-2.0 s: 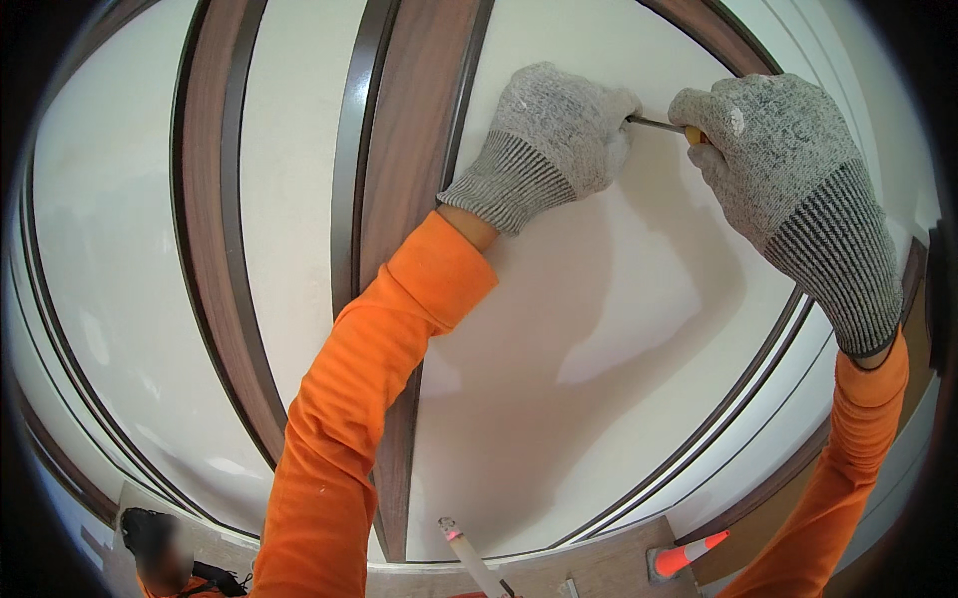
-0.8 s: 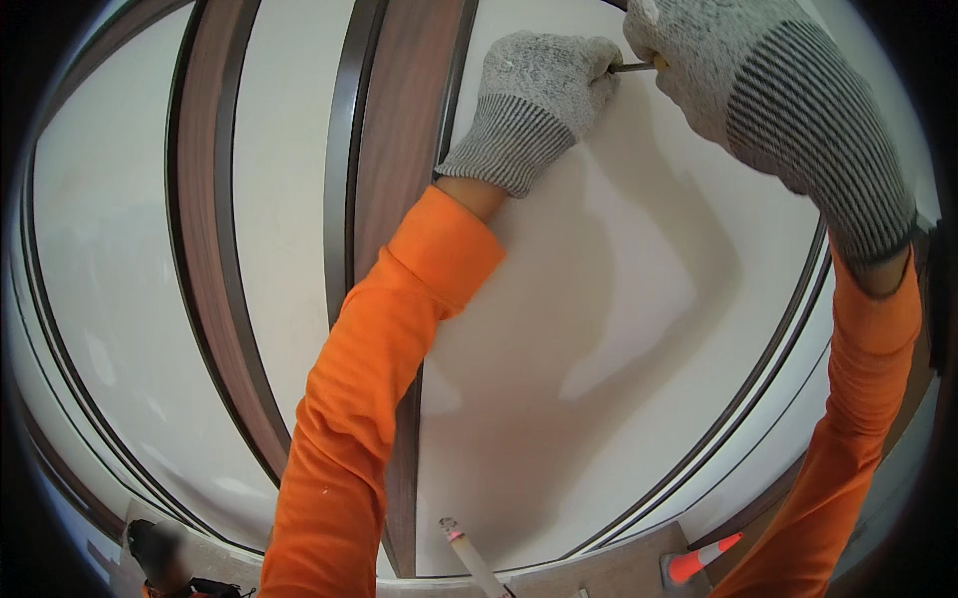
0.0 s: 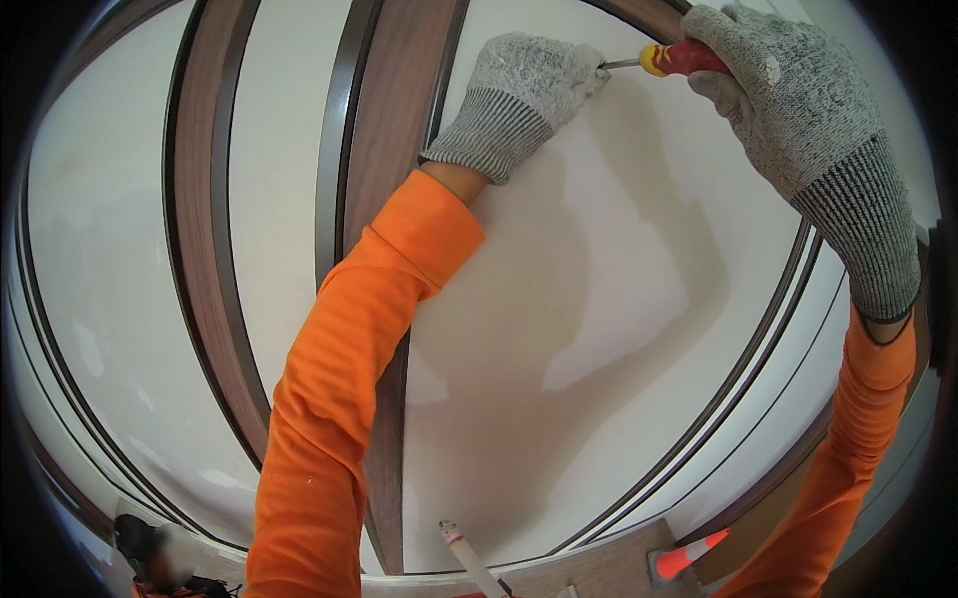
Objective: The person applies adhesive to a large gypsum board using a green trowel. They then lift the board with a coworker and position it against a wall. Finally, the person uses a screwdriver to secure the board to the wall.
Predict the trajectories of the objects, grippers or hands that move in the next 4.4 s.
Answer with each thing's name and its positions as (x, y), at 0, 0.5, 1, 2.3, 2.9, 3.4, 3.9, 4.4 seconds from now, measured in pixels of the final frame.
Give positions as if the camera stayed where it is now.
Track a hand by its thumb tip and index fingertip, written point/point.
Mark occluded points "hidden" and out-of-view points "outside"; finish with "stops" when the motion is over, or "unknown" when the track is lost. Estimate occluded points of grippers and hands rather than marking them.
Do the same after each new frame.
red and yellow screwdriver: (666, 58) (634, 60) (647, 65) (663, 62) (704, 62) (693, 76) (676, 72) (681, 61)
left hand: (603, 77)/(573, 72) (582, 80)/(555, 74) (587, 78)/(570, 69) (597, 73)/(576, 68) (617, 65)/(598, 62) (619, 81)/(605, 77) (609, 78)/(592, 70) (600, 78)/(576, 68)
right hand: (695, 65)/(703, 32) (657, 70)/(679, 54) (660, 62)/(679, 39) (699, 63)/(729, 65) (771, 117)/(789, 100) (724, 79)/(744, 65) (722, 85)/(739, 68) (717, 89)/(729, 65)

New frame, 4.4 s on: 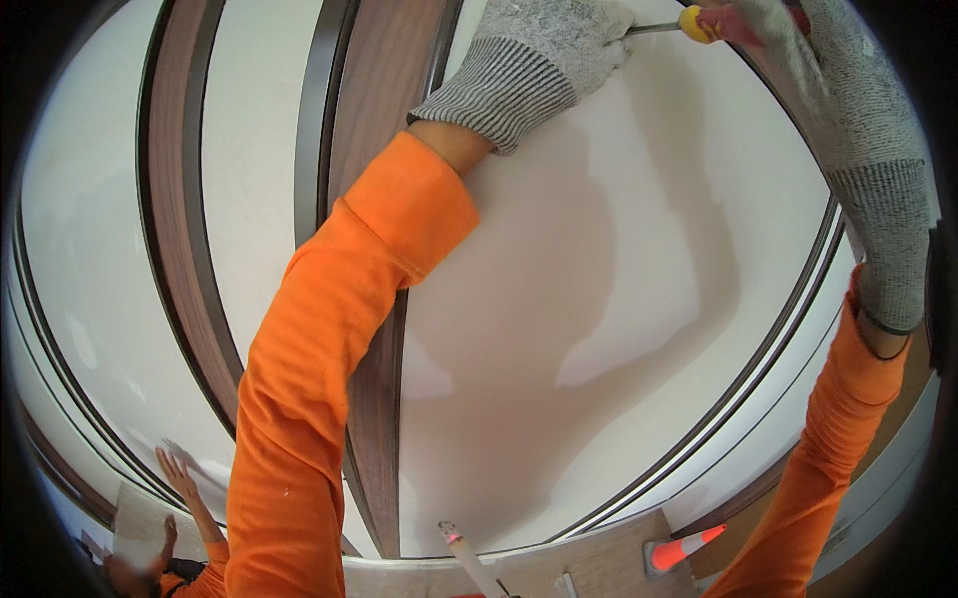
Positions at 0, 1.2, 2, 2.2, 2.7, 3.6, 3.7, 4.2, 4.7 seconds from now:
red and yellow screwdriver: (708, 22) (659, 17) (665, 37) (656, 24) (676, 35) (683, 36) (690, 35) (715, 34) (664, 44)
left hand: (621, 42)/(595, 33) (556, 28)/(548, 30) (584, 48)/(580, 44) (568, 45)/(561, 42) (582, 31)/(571, 34) (564, 22)/(571, 21) (563, 20)/(570, 20) (564, 6)/(566, 8) (551, 7)/(558, 12)
right hand: (747, 53)/(759, 31) (701, 17)/outside (700, 43)/(709, 28) (693, 38)/(715, 34) outside (695, 32)/(729, 30) (716, 46)/(741, 30) (750, 64)/(771, 34) (716, 71)/(720, 49)

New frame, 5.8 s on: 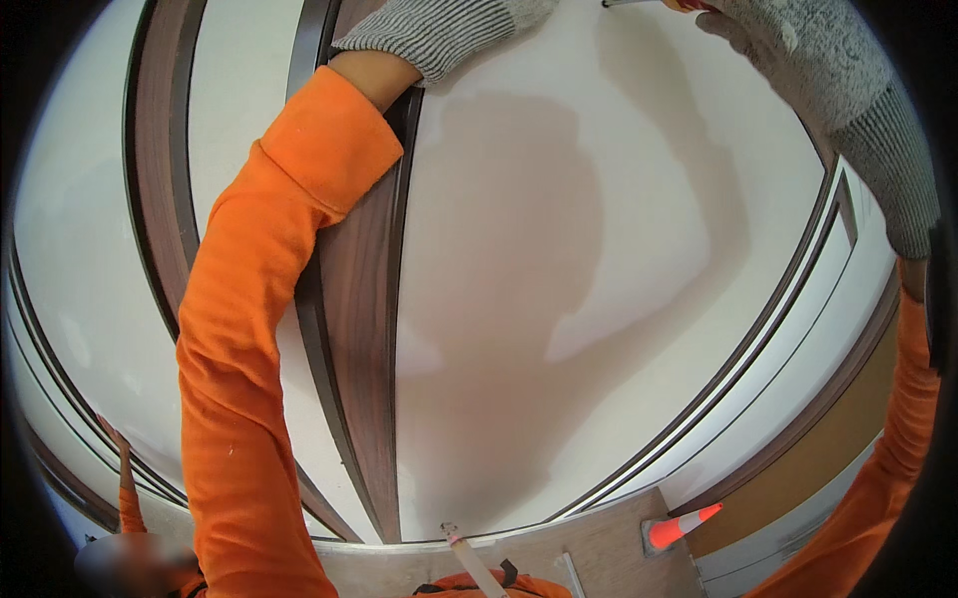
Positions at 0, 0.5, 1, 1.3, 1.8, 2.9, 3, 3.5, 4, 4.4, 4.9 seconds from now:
red and yellow screwdriver: (678, 3) outside outside outside outside hidden hidden hidden (574, 19) hidden hidden
left hand: outside (397, 2)/(428, 1) outside outside outside (514, 4)/outside (527, 7)/outside outside outside outside (536, 7)/(516, 6)
right hand: (716, 14)/outside (512, 1)/outside (532, 8)/outside (617, 3)/outside outside/(610, 3) outside outside outside (600, 37)/(625, 21) (586, 1)/outside outside

